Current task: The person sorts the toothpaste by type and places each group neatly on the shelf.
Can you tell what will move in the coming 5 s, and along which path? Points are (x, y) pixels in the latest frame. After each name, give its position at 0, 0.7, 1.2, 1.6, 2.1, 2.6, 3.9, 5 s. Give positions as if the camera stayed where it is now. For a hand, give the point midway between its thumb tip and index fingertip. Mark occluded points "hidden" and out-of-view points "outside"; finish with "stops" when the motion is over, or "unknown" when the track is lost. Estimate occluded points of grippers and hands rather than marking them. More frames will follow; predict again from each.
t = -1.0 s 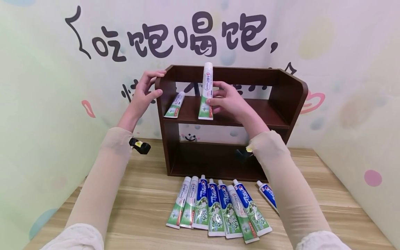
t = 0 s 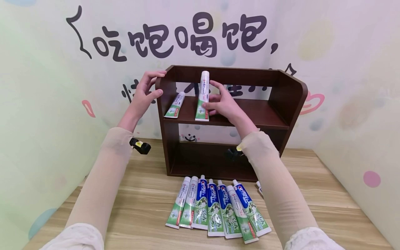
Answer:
white and green toothpaste tube: (203, 97) (203, 101) (203, 102) (203, 104) (203, 105) (203, 106) (196, 107) (195, 107)
right hand: (205, 92) (202, 100) (201, 104) (201, 106) (201, 107) (202, 109) (198, 110) (198, 110)

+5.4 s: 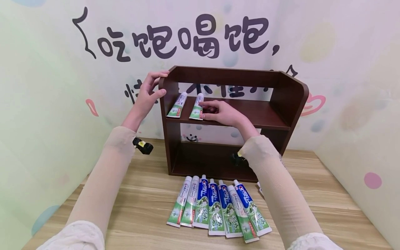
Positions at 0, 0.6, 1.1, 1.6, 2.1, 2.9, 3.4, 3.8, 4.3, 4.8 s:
right hand: (200, 111) (200, 110) (203, 105) (210, 102) (215, 117) (219, 149) (224, 159) (225, 167) (227, 176) (229, 184)

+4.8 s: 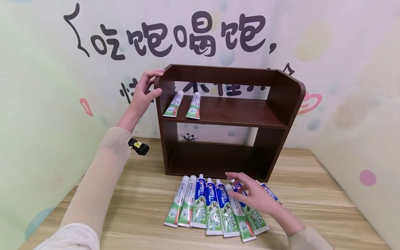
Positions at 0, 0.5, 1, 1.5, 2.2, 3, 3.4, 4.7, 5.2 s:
right hand: (226, 184) (227, 192) (232, 199) (232, 202) (230, 204) (229, 202) (230, 203) (229, 199) (230, 195)

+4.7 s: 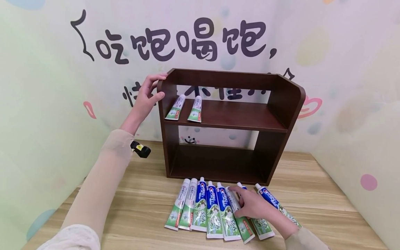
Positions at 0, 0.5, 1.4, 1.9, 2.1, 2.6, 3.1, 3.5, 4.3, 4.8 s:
white and green toothpaste tube: (239, 215) (239, 211) (238, 205) (238, 203) (238, 202) (237, 197) (237, 190) (237, 181) (232, 159) (231, 143)
right hand: (229, 202) (230, 197) (231, 193) (231, 191) (231, 189) (231, 185) (232, 177) (232, 168) (228, 147) (228, 131)

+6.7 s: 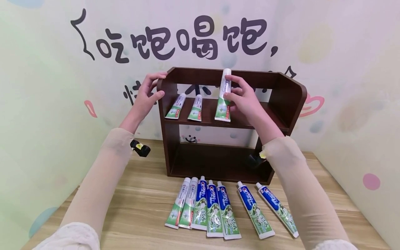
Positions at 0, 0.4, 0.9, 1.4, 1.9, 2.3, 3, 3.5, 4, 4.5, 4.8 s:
white and green toothpaste tube: (224, 96) (223, 93) (222, 102) (221, 104) (222, 106) (221, 110) stops
right hand: (224, 85) (222, 87) (221, 97) (220, 101) (220, 104) (221, 109) stops

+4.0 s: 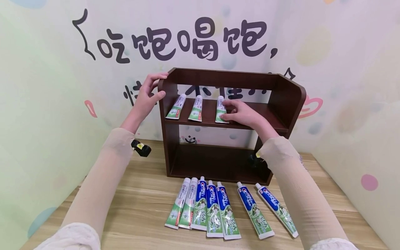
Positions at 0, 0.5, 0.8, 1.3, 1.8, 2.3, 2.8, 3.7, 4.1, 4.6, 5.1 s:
right hand: (221, 110) (221, 110) (221, 110) (221, 110) (222, 109) (219, 103) (209, 108) (195, 141) (192, 154) (190, 166) (188, 173)

